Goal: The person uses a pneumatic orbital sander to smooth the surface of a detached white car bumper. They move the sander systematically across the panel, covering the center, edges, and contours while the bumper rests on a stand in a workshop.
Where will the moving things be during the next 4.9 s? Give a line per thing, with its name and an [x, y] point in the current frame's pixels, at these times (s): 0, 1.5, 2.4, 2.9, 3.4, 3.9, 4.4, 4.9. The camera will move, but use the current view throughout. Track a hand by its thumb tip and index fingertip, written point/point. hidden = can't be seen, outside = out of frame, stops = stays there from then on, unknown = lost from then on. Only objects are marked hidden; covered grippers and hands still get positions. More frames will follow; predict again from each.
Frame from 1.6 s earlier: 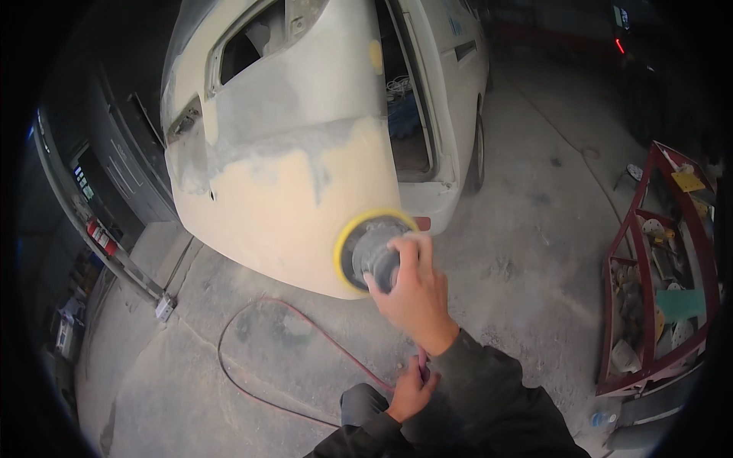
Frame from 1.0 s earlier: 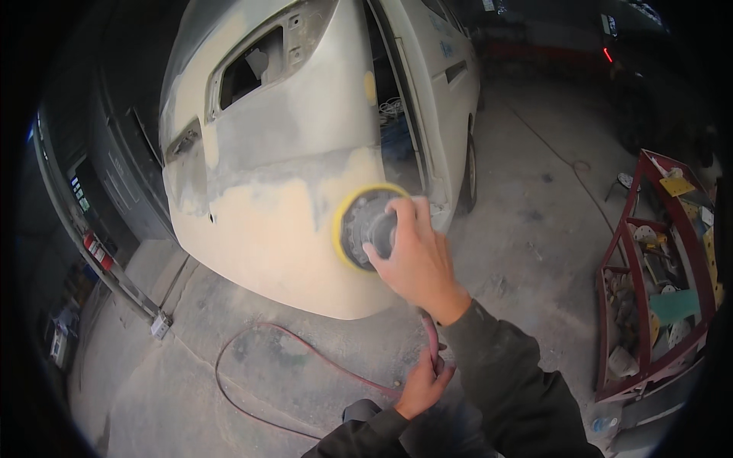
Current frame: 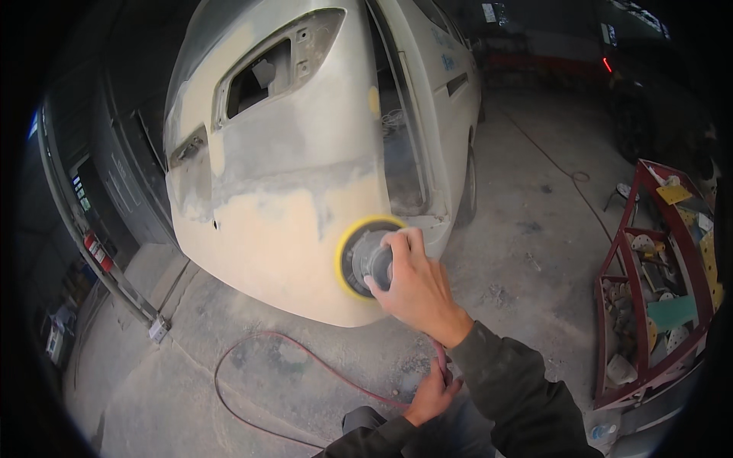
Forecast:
gray orbital sander with yellow pad: [373, 258] [390, 293] [389, 263] [385, 326] [388, 329] [381, 327] [318, 323] [411, 326]
red air hose: [389, 402] [363, 399] [376, 402] [358, 400] [352, 401] [348, 401] [263, 326] [357, 405]
left hand: [458, 376]/[445, 359] [443, 405]/[428, 395] [447, 396]/[429, 378] [434, 416]/[419, 400] [421, 417]/[408, 403] [419, 410]/[410, 393] [403, 403]/[390, 388] [407, 414]/[397, 403]
right hand: [372, 272]/[386, 237] [387, 315]/[408, 288] [384, 286]/[408, 255] [384, 345]/[404, 323] [381, 354]/[402, 336] [375, 347]/[391, 332] [311, 358]/[302, 335] [404, 340]/[429, 324]

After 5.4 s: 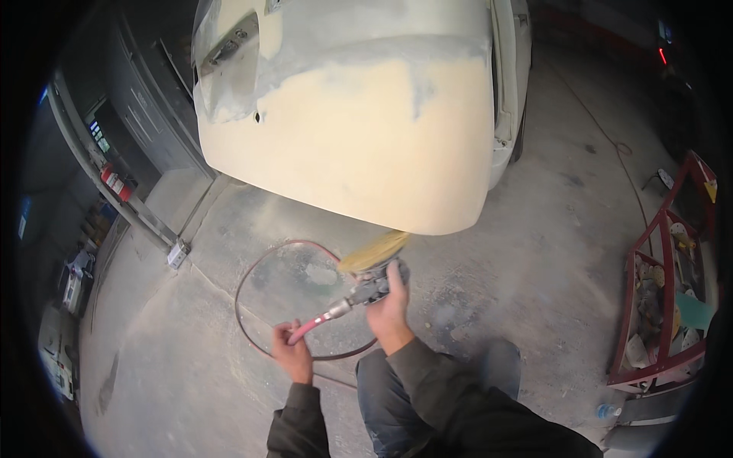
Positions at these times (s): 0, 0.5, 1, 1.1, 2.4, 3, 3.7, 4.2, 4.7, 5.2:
gray orbital sander with yellow pad: [373, 269] [353, 290] [489, 235] [490, 225] [489, 105] [496, 119] [486, 169] [493, 140] [482, 229] [468, 257]
red air hose: [302, 331] [322, 359] [424, 378] [433, 375] [456, 337] [460, 338] [450, 344] [463, 325] [439, 353] [434, 363]
left hand: [296, 323]/[295, 328] [336, 371]/[329, 370] [413, 388]/[408, 383] [423, 387]/[418, 381] [453, 358]/[444, 344] [453, 363]/[446, 352] [459, 373]/[445, 361] [471, 353]/[458, 337] [442, 375]/[433, 366] [440, 381]/[429, 372]
right hand: [390, 262]/[385, 258] [353, 295]/[373, 263] [495, 215]/[491, 215] [495, 204]/[491, 203] [493, 111]/[515, 91] [499, 121]/[517, 101] [488, 184]/[514, 166] [491, 152]/[521, 129] [478, 239]/[505, 220] [462, 268]/[487, 248]

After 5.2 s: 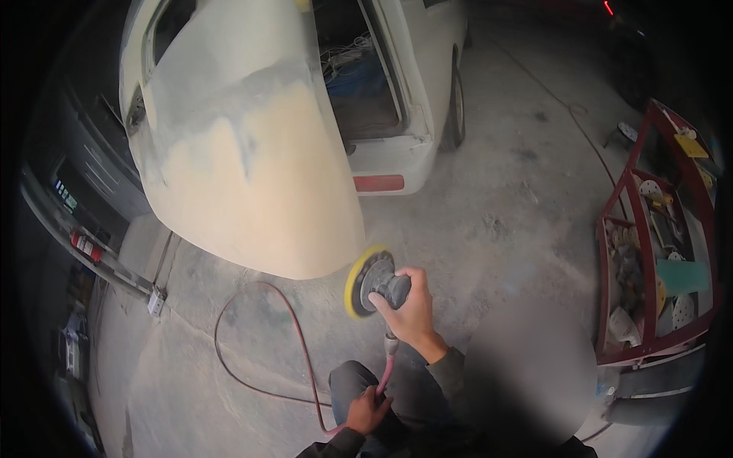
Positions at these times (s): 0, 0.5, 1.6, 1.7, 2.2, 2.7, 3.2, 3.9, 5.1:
gray orbital sander with yellow pad: [376, 283] [357, 281] [334, 148] [339, 159] [364, 263] [348, 137] [375, 291] [359, 305] [330, 25]
red air hose: [384, 380] [368, 385] [387, 347] [389, 351] [367, 381] [379, 344] [379, 397] [361, 396] [369, 318]
left hand: [393, 397]/[381, 390] [380, 401]/[369, 395] [393, 378]/[377, 354] [392, 381]/[378, 358] [375, 403]/[358, 397] [386, 375]/[369, 354] [377, 410]/[364, 404] [367, 404]/[355, 398] [372, 364]/[366, 352]
right hand: [370, 295]/[397, 269] [353, 301]/[380, 273] [342, 168]/[368, 120] [349, 181]/[375, 133] [364, 281]/[392, 253] [351, 145]/[387, 111] [374, 300]/[397, 275] [356, 323]/[384, 302] [328, 21]/outside

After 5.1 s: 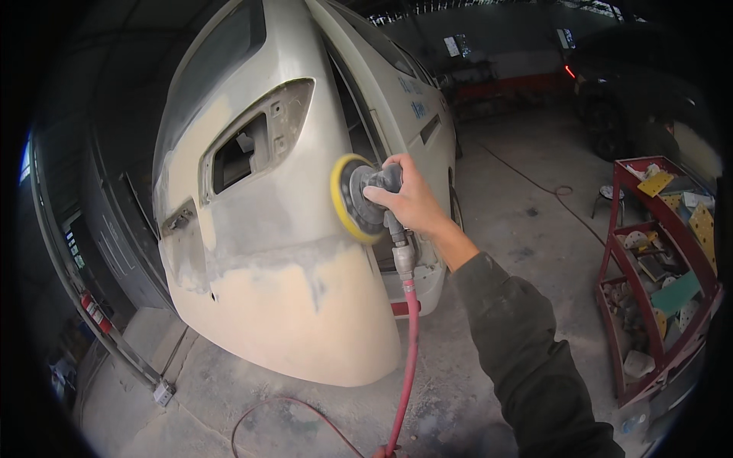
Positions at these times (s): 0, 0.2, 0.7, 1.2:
gray orbital sander with yellow pad: [365, 196] [368, 218] [360, 201] [356, 221]
red air hose: [400, 418] [413, 413] [408, 411] [412, 406]
right hand: [366, 195]/[384, 171] [369, 215]/[386, 189] [363, 200]/[380, 174] [358, 227]/[378, 194]

